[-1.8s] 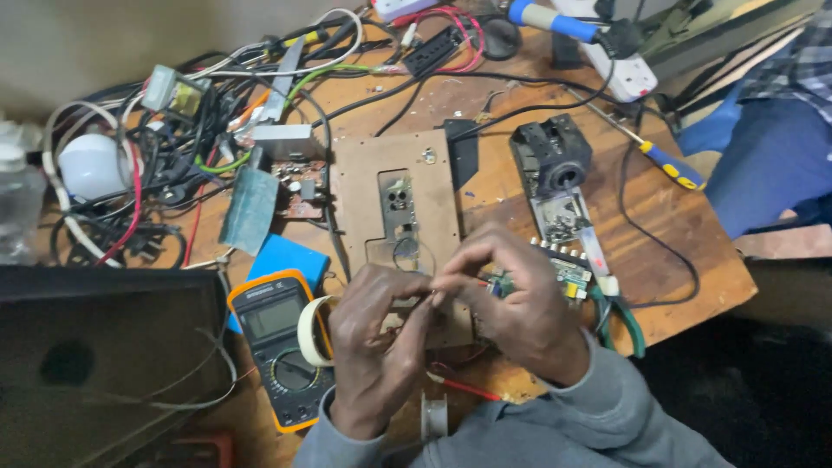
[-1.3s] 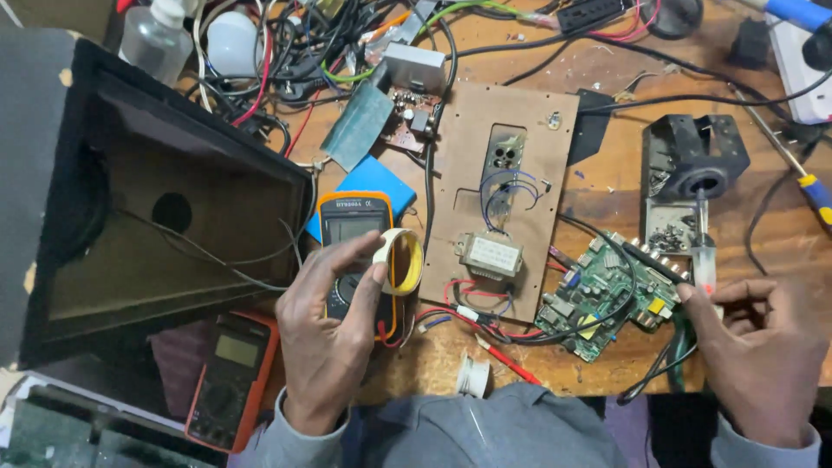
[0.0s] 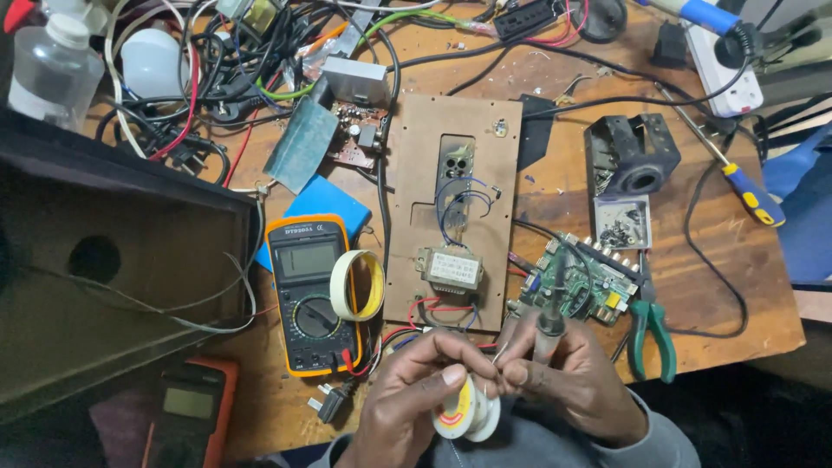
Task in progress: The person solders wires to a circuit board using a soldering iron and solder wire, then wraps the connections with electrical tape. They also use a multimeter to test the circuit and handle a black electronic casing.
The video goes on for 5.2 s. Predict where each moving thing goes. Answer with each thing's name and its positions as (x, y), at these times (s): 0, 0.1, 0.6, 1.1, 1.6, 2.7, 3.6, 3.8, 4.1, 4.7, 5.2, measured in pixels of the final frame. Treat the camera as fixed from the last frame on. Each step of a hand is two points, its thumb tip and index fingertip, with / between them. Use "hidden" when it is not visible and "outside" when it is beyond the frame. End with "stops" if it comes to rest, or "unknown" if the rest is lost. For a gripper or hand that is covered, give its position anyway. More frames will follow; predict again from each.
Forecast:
soldering iron with clear handle: (549, 328) (565, 315) (579, 286) (578, 180) (591, 199) (557, 226) (616, 280) (613, 282) (613, 284) stops
white spool of solder wire: (465, 408) (465, 390) (449, 356) (437, 277) (460, 288) (459, 328) (453, 334) (452, 335) (452, 337) (456, 340) (457, 341)
left hand: (458, 371)/(486, 368) (493, 366)/(489, 359) (501, 337)/(496, 343) (470, 241)/(457, 255) (492, 246)/(482, 262) (468, 269)/(460, 281) (456, 282)/(457, 294) (458, 285)/(456, 297) (460, 285)/(458, 297) (470, 293)/(461, 302) (471, 294)/(461, 302)
right hand: (508, 365)/(503, 365) (517, 356)/(503, 355) (528, 301)/(527, 312) (505, 197)/(512, 186) (546, 226)/(544, 210) (543, 260)/(564, 211) (611, 290)/(620, 264) (610, 294)/(621, 269) (610, 296)/(621, 272) stops

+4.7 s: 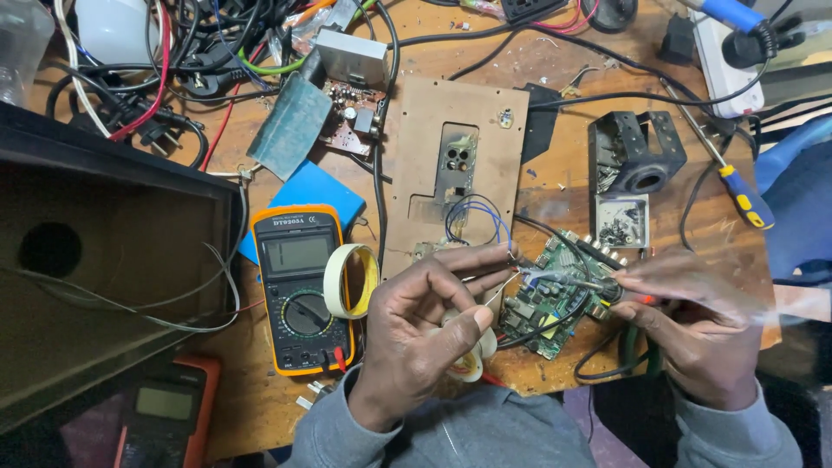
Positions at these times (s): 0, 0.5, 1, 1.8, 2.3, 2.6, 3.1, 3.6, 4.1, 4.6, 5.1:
soldering iron with clear handle: (621, 294) (621, 295) (620, 294) (685, 252) (642, 228) stops
white spool of solder wire: (469, 356) (471, 356) (476, 355) (382, 346) (394, 377) (397, 374) stops
left hand: (489, 309)/(478, 318) (490, 310)/(478, 318) (495, 311)/(486, 319) (398, 295)/(395, 305) (435, 357)/(432, 365) (444, 364)/(440, 365) (376, 315)/(380, 316) (378, 269)/(379, 273) (239, 22)/(186, 3) (243, 31)/(249, 25) (245, 37)/(245, 43)
right hand: (617, 303)/(630, 280) (618, 303)/(632, 283) (618, 305)/(634, 286) (674, 234)/(694, 225) outside outside (569, 298)/(551, 305) (473, 339)/(471, 307) (475, 320)/(475, 327) (476, 324)/(481, 326) (515, 339)/(520, 336)

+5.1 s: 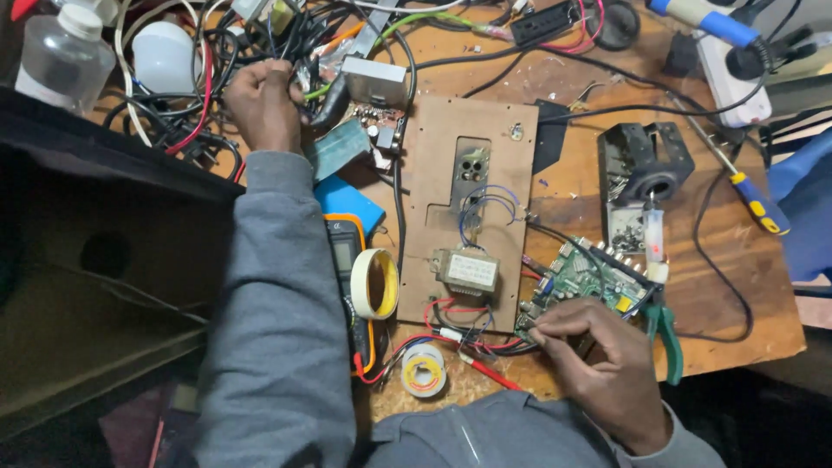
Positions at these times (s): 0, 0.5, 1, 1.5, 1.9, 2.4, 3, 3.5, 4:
green-handled pliers: (663, 333) (663, 333) (659, 321) (513, 180) (342, 15) (282, 43) (296, 32) (420, 57) (449, 60)
short loose blue wire: hidden hidden (262, 55) (263, 44) (262, 48) hidden hidden (331, 119) (508, 337)
left hand: (281, 63)/(281, 68) (273, 68)/(274, 71) (262, 71)/(269, 66) (258, 63)/(273, 56) (261, 66)/(271, 61) (269, 59)/(289, 84) (262, 63)/(283, 74) (306, 103)/(297, 94) (471, 325)/(473, 321)
right hand: (532, 338)/(538, 334) (515, 372)/(517, 366) (636, 330)/(667, 333) (713, 239)/(727, 250) (368, 44)/(397, 50) (297, 67)/(329, 45) (308, 46)/(322, 39) (445, 57)/(455, 51) (550, 300)/(559, 304)

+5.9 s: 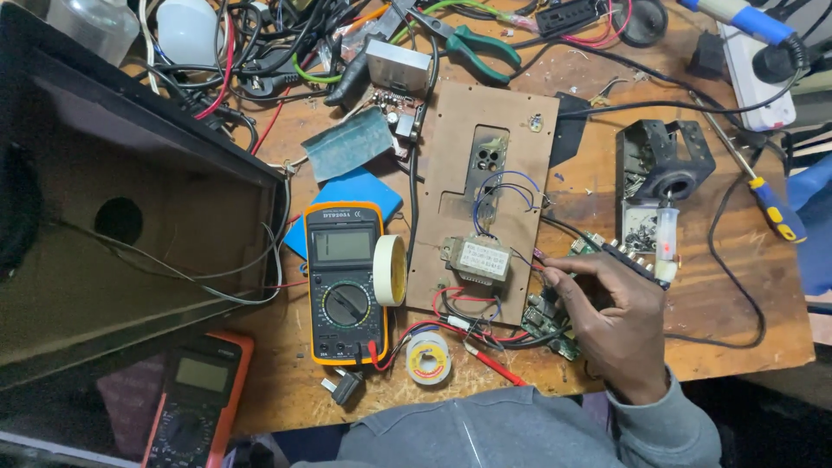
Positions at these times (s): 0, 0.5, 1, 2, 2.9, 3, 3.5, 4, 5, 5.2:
soldering iron with clear handle: (667, 233) (667, 233) (667, 233) (667, 233) (605, 324) (587, 317) (572, 348) (526, 323) (572, 387) (569, 386)
right hand: (552, 270)/(550, 264) (543, 278)/(539, 271) (545, 282)/(540, 279) (610, 271)/(617, 281) (615, 329)/(591, 294) (589, 334)/(570, 295) (551, 363)/(547, 339) (490, 336)/(489, 324) (550, 404)/(570, 379) (546, 404)/(566, 377)

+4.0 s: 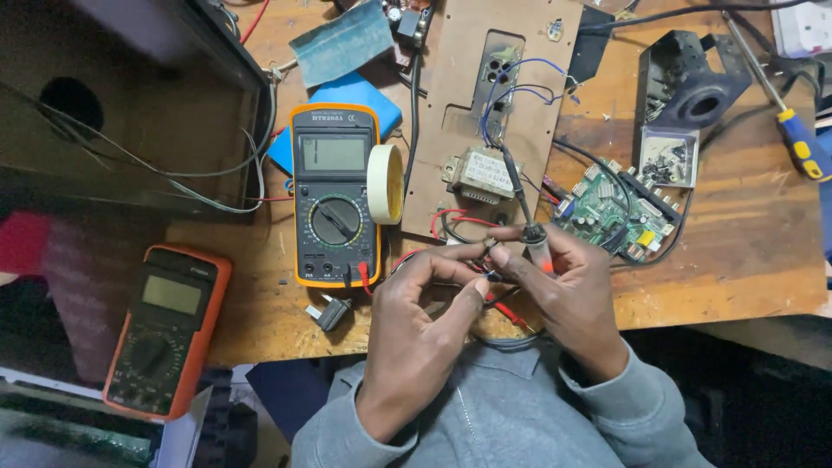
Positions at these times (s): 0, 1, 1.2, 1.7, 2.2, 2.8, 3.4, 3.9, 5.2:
soldering iron with clear handle: (537, 244) (581, 314) (578, 313) (580, 314) (583, 317) (583, 320) (580, 321) (633, 300) (632, 265)
blue and black transformer wires: (525, 85) (525, 85) (525, 85) (525, 85) (525, 85) (525, 85) (525, 85) (525, 85) (508, 149)
left hand: (481, 284)/(481, 291) (463, 290)/(462, 298) (461, 286)/(460, 296) (462, 286)/(461, 297) (460, 289)/(459, 303) (460, 289)/(458, 304) (458, 292)/(458, 304) (464, 265)/(462, 269) (508, 232)/(506, 241)
right hand: (498, 252)/(497, 242) (560, 329)/(583, 302) (556, 328)/(580, 298) (557, 327)/(586, 300) (559, 330)/(590, 300) (568, 323)/(594, 298) (569, 317)/(594, 302) (604, 303)/(640, 287) (620, 266)/(643, 256)

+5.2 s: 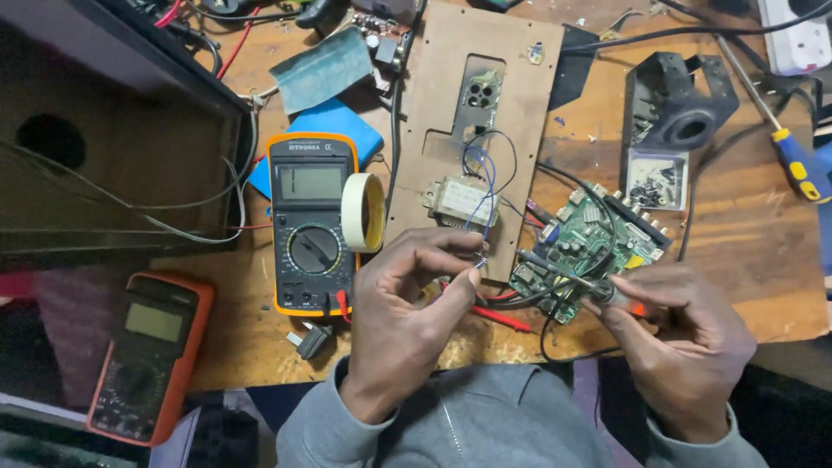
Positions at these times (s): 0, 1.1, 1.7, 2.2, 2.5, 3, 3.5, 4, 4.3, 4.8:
soldering iron with clear handle: (612, 296) (574, 303) (589, 299) (614, 274) (584, 265) (531, 279) (549, 290) (621, 285) (655, 267) (781, 172)
short loose blue wire: (482, 260) (458, 262) (457, 268) (460, 265) (472, 275) hidden hidden hidden (547, 265) (626, 151)
blue and black transformer wires: (486, 175) (475, 181) (474, 182) (469, 179) (472, 180) (485, 184) (495, 179) (492, 179) (492, 154) hidden
left hand: (476, 269)/(473, 280) (453, 276)/(446, 287) (455, 276)/(444, 287) (458, 280)/(450, 291) (470, 285)/(461, 296) (497, 304)/(504, 297) (487, 302)/(528, 271) (533, 299)/(541, 279) (523, 256)/(541, 237) (555, 115)/(568, 108)
right hand: (601, 296)/(623, 287) (566, 294)/(583, 294) (571, 297)/(601, 290) (599, 284)/(631, 272) (541, 269)/(523, 271) (513, 294)/(528, 281) (517, 309)/(536, 287) (563, 290)/(576, 282) (588, 270)/(603, 264) (703, 173)/(686, 166)

